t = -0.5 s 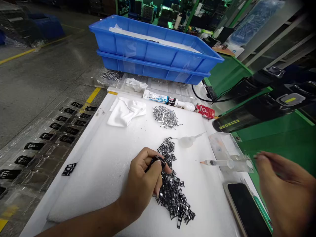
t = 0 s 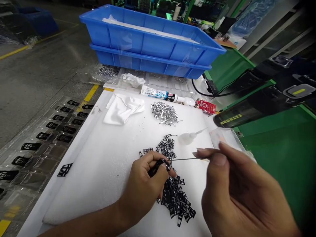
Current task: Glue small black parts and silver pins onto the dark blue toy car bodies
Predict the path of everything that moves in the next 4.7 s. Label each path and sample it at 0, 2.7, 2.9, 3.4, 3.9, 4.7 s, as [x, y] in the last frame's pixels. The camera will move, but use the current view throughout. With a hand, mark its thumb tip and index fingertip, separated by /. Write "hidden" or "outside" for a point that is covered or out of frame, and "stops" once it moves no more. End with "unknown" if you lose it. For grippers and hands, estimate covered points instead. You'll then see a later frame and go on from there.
dark blue toy car body: [160, 167] [158, 163] [158, 162] [177, 170] [183, 177] [182, 175]
clear syringe with orange tip: [219, 160] [219, 160] [219, 160] [284, 162] [234, 173] [237, 177]
thin metal pick: [190, 159] hidden [266, 156] stops
left hand: [167, 162]/[169, 164] [168, 158]/[168, 164] [167, 156]/[169, 162] [174, 162]/[177, 146] [178, 167]/[182, 153] [177, 166]/[180, 151]

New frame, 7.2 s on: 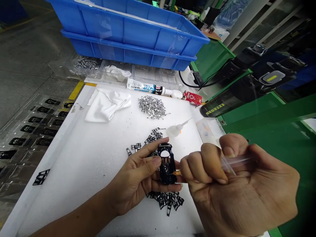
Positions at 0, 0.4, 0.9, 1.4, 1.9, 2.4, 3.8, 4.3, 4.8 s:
dark blue toy car body: [167, 164] [167, 164] [166, 164] [138, 143] [146, 149] [151, 150] [151, 145] [162, 152] [163, 163]
clear syringe with orange tip: [222, 166] [223, 167] [217, 160] [210, 143] stops
small black window frame part: hidden hidden hidden hidden [161, 148] [177, 144] [152, 145] [164, 151] [164, 161]
left hand: [162, 158]/[168, 139] [162, 158]/[168, 138] [162, 156]/[166, 138] [134, 135]/[134, 125] [144, 139]/[144, 127] [146, 138]/[148, 128] [147, 140]/[149, 129] [153, 158]/[153, 142] [152, 161]/[163, 160]
right hand: [255, 138]/[231, 158] [262, 143]/[238, 163] [266, 134]/[232, 150] [222, 149]/[224, 138] [164, 146]/[164, 148] [175, 149]/[175, 142] [158, 171]/[153, 149] [177, 152]/[170, 142] [175, 165]/[176, 160]

